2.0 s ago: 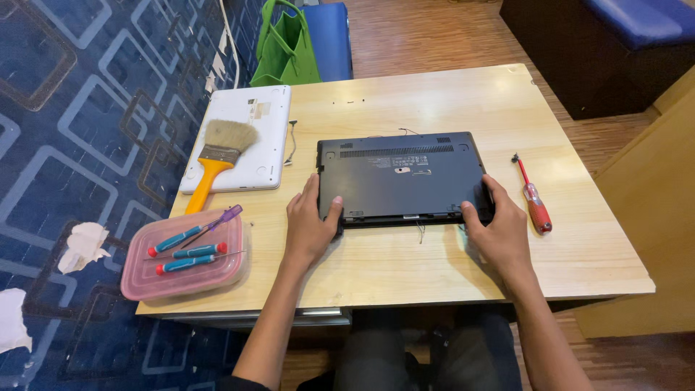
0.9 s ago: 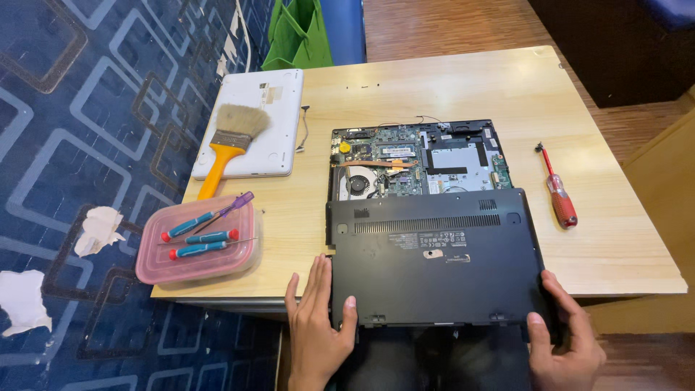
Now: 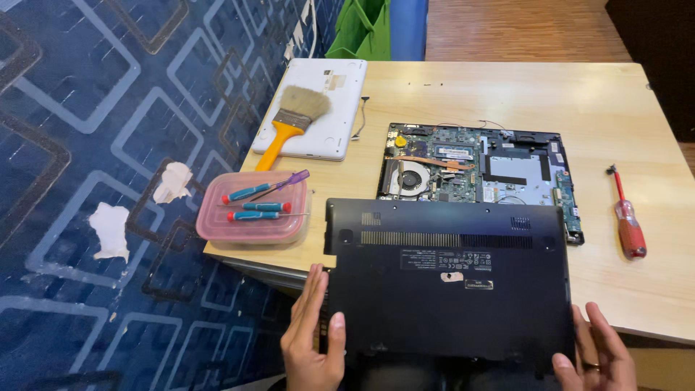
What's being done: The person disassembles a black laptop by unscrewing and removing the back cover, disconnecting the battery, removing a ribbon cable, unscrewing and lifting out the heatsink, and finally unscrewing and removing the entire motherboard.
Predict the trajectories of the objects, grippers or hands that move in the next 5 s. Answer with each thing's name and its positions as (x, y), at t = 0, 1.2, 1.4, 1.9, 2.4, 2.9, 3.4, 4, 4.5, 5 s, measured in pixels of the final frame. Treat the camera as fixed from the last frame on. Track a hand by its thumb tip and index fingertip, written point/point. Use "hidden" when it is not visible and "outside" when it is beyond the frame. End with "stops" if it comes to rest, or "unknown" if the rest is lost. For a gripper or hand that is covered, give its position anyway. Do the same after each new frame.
black laptop back cover: (447, 285) (574, 224) (576, 123) (566, 89) (564, 94) stops
left hand: (336, 315)/(323, 275) (454, 248)/(439, 194) (478, 143)/(458, 98) (500, 105)/(485, 76) (497, 111)/(488, 86) (400, 149)/(393, 129) (418, 165)/(395, 132) (417, 184)/(395, 150) (393, 160)/(393, 148) (396, 166)/(389, 150)
right hand: (556, 356)/(590, 309) (689, 317)/outside (682, 177)/outside (628, 119)/(657, 105) (631, 123)/(653, 107) (635, 193)/(654, 171) (608, 242)/(637, 215) (612, 245)/(644, 217) (611, 247)/(643, 218) (496, 203)/(493, 180)

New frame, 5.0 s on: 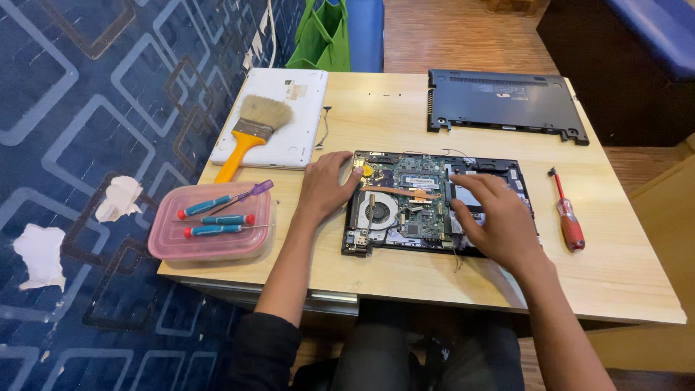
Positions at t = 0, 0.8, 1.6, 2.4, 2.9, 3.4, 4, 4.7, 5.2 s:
copper heatsink with black fins: (393, 191) (389, 191) (393, 187) (392, 183) (394, 170) (392, 166) (406, 147) (454, 131) (409, 128)
left hand: (361, 171)/(352, 156) (359, 170)/(353, 159) (366, 187)/(367, 184) (363, 175)/(355, 177) (358, 169)/(357, 164) (353, 168)/(353, 151) (342, 166)/(345, 165) (373, 184)/(354, 161) (371, 186)/(353, 160)
right hand: (456, 203)/(452, 181) (421, 201)/(419, 186) (422, 195)/(419, 181) (422, 192)/(421, 177) (429, 185)/(428, 171) (426, 192)/(427, 175) (442, 179)/(450, 165) (487, 142)/(490, 136) (443, 142)/(441, 133)

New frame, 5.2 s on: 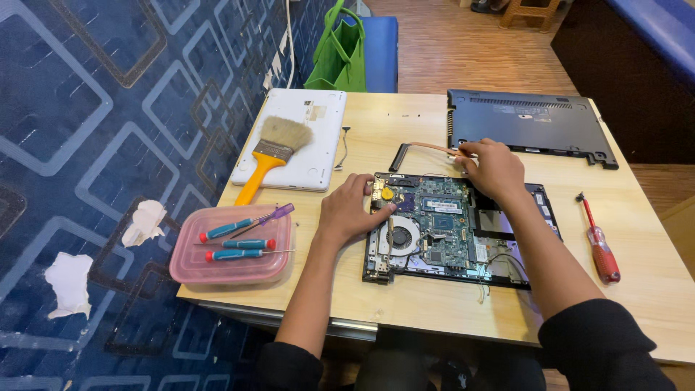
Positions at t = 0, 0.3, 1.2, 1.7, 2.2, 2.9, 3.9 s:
red-handled screwdriver: (598, 243) (598, 243) (598, 243) (601, 238) (597, 240) (583, 243) (599, 241)
bunch of small black screws: (579, 197) (579, 197) (579, 197) (568, 196) hidden hidden (533, 221)
left hand: (391, 206)/(372, 179) (391, 205)/(373, 179) (391, 203)/(372, 179) (382, 197)/(371, 179) (578, 241)/(554, 198) (540, 233)/(520, 232) (530, 225)/(533, 219)
right hand: (463, 161)/(461, 150) (459, 165)/(455, 155) (589, 223)/(591, 207) (603, 250)/(605, 244) (609, 257)/(600, 232) (601, 257)/(586, 233) (615, 255)/(603, 233)

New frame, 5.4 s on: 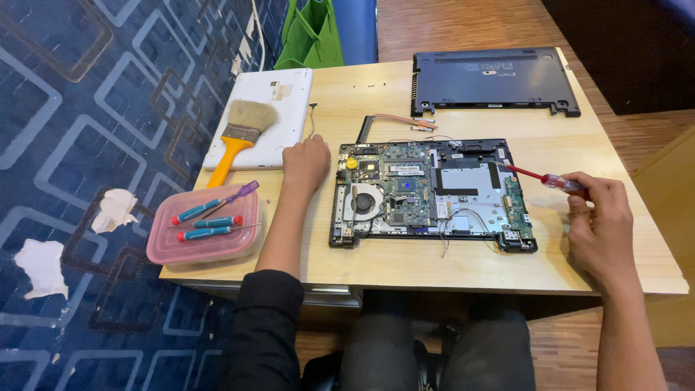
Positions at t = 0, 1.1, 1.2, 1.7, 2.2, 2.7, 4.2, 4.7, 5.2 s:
red-handled screwdriver: (557, 182) (550, 183) (551, 182) (578, 180) (620, 200) (602, 181) (391, 178) stops
left hand: (323, 145)/(316, 148) (306, 158)/(310, 153) (310, 157)/(309, 145) (318, 153)/(320, 151) (320, 155)/(323, 155) (333, 161)/(333, 160) (375, 187)/(374, 180) (363, 172)/(361, 170) (360, 172)/(358, 170)
right hand: (579, 200)/(566, 176) (572, 201)/(559, 177) (572, 201)/(563, 177) (583, 193)/(597, 178) (642, 202)/(648, 197) (629, 180)/(632, 164) (400, 177)/(394, 138) (397, 167)/(399, 139) (398, 172)/(390, 147)

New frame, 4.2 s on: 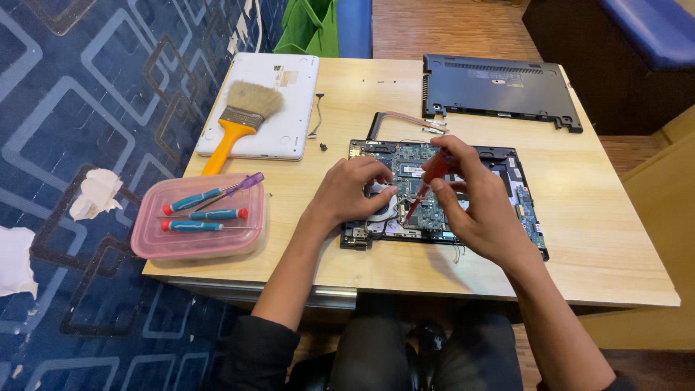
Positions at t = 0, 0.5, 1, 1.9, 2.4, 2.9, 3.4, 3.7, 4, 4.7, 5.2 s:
red-handled screwdriver: (427, 182) (430, 185) (430, 186) (424, 192) (415, 193) (421, 187) (419, 181) (416, 175) (416, 179) (427, 178) (421, 172)
left hand: (394, 190)/(392, 182) (380, 172)/(377, 171) (377, 172)/(374, 170) (376, 172)/(373, 170) (375, 172)/(372, 169) (376, 170)/(372, 169) (377, 170)/(373, 169) (404, 186)/(419, 166) (414, 191)/(426, 171) (423, 189)/(435, 166) (434, 203)/(433, 178)
right hand: (436, 182)/(434, 140) (433, 171)/(439, 142) (435, 177)/(430, 150) (433, 171)/(417, 150) (425, 164)/(409, 144) (424, 167)/(416, 133) (409, 166)/(409, 155) (421, 169)/(417, 140) (433, 169)/(418, 144) (435, 174)/(423, 138) (413, 179)/(417, 134)

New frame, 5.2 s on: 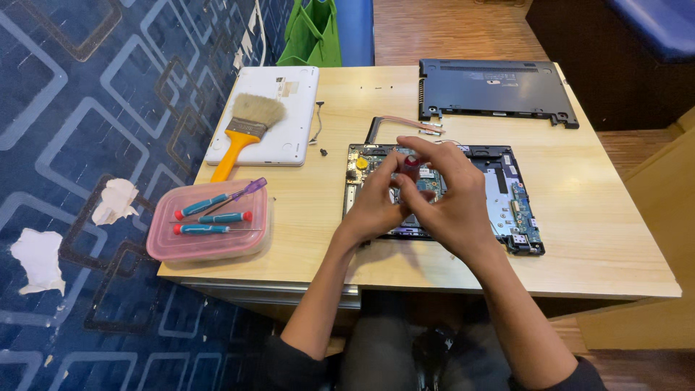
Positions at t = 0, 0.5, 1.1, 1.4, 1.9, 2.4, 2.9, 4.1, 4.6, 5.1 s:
left hand: (426, 201)/(423, 177) (413, 199)/(416, 183) (431, 199)/(426, 180) (417, 194)/(423, 182) (425, 195)/(423, 178) (433, 196)/(428, 180) (421, 192)/(414, 180) (414, 187)/(408, 179) (418, 188)/(411, 181) (411, 186)/(407, 180)
right hand: (402, 178)/(402, 136) (410, 176)/(398, 144) (402, 180)/(408, 146) (411, 177)/(405, 144) (493, 177)/(492, 156) (540, 192)/(533, 183) (536, 199)/(525, 191) (532, 205)/(524, 194) stops

